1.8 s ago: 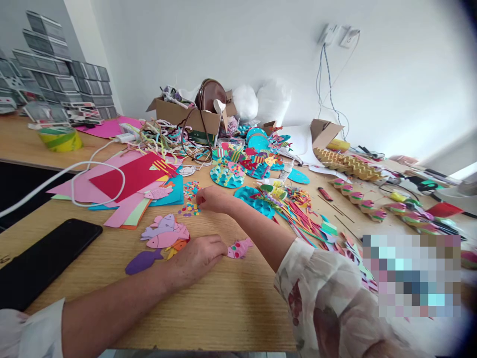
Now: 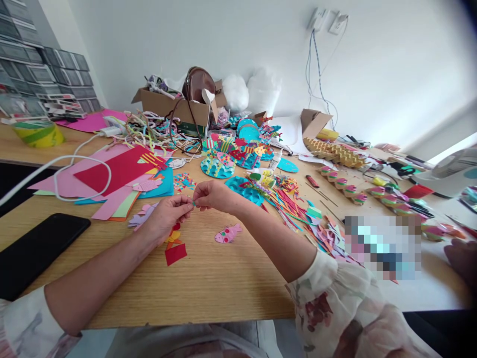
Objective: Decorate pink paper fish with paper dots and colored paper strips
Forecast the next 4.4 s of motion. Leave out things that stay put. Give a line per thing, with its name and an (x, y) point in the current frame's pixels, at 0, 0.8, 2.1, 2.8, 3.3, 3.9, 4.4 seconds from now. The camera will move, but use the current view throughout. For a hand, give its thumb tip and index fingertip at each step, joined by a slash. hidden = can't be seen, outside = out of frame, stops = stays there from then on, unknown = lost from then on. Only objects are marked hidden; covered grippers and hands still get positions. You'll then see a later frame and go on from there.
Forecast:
small blue paper dot: (194, 204) (195, 206) (194, 203) (201, 202) (233, 234) stops
small blue paper dot: hidden hidden hidden (193, 203) (211, 226) (220, 239) (219, 242)
left hand: (198, 206)/(194, 207) (199, 207)/(195, 208) (198, 204)/(192, 206) (198, 207)/(192, 207) (210, 227)/(209, 228) (217, 239)/(221, 243) (218, 241)/(222, 246)
right hand: (196, 204)/(195, 202) (198, 205)/(197, 203) (198, 205)/(197, 206) (205, 204)/(203, 206) (239, 233)/(235, 236) (236, 235)/(233, 238) (235, 235)/(234, 238)

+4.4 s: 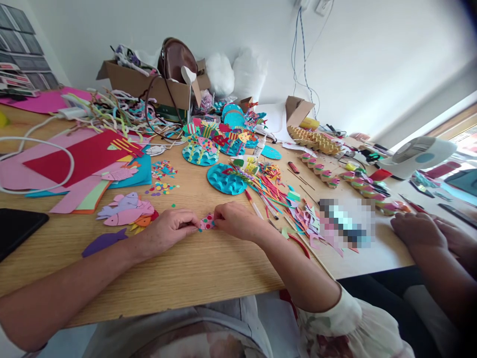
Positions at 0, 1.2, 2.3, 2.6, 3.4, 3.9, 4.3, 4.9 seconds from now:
small blue paper dot: (200, 229) (200, 231) (169, 185) (147, 169) hidden hidden hidden hidden
left hand: (198, 228)/(204, 232) (200, 229)/(204, 233) (168, 186)/(167, 187) (148, 168)/(146, 173) (153, 176)/(156, 180) (159, 185)/(159, 189) (165, 186)/(166, 181) (162, 183)/(161, 189)
right hand: (217, 221)/(217, 224) (215, 222)/(213, 224) (192, 188)/(188, 192) (176, 182)/(171, 183) (168, 185)/(165, 185) (170, 185)/(169, 186) (168, 185)/(170, 187) (174, 185)/(171, 186)

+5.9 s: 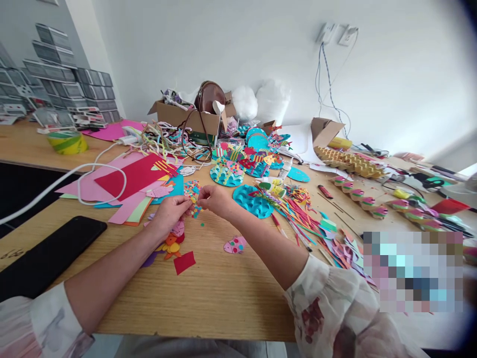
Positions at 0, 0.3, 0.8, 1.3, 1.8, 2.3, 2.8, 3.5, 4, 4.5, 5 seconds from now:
small yellow paper dot: (195, 202) (195, 202) (203, 205) (205, 211) (216, 225) (222, 234) (234, 241) stops
left hand: (196, 202)/(195, 208) (197, 203)/(196, 207) (197, 205)/(195, 210) (207, 211)/(205, 214) (216, 228)/(214, 232) (219, 234)/(218, 238) (220, 248)/(230, 254) stops
right hand: (198, 203)/(198, 203) (199, 204)/(198, 205) (205, 206)/(207, 207) (208, 213)/(209, 214) (220, 226)/(217, 230) (228, 234)/(225, 238) (245, 245)/(238, 246) (242, 245)/(237, 247) stops

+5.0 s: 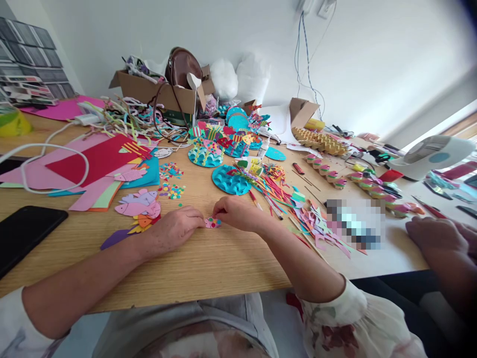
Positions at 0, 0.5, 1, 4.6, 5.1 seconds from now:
left hand: (196, 223)/(208, 229) (196, 223)/(208, 229) (197, 223)/(208, 229) (178, 203)/(179, 207) (177, 203)/(180, 208)

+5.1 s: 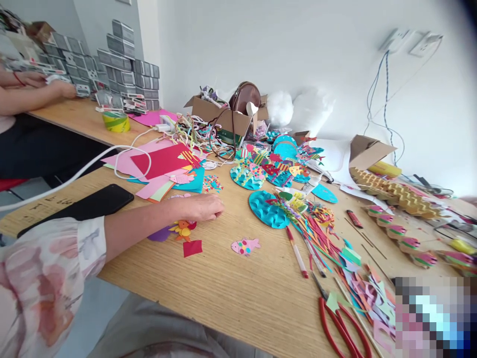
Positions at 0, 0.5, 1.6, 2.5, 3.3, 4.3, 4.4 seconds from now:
small green paper dot: (222, 206) hidden (242, 219) (253, 240) stops
left hand: (213, 215)/(214, 220) (219, 210)/(219, 211) (243, 220)/(242, 219) (232, 247)/(238, 253) stops

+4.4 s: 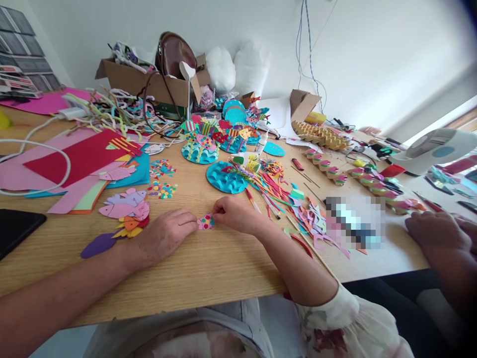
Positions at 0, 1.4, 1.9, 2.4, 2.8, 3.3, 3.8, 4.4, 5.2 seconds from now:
left hand: (192, 228)/(199, 232) (192, 226)/(200, 231) (191, 226)/(200, 230) (191, 226)/(200, 230) (190, 226)/(199, 231) (190, 227)/(200, 231) (191, 227)/(199, 230) (191, 226)/(199, 231) (182, 211)/(193, 215)
right hand: (216, 217)/(214, 220) (213, 216)/(212, 220) (214, 216)/(211, 219) (212, 216)/(210, 219) (213, 216)/(210, 219) (212, 216)/(210, 219) (213, 217)/(210, 219) (214, 217)/(210, 220) (230, 217)/(226, 223)

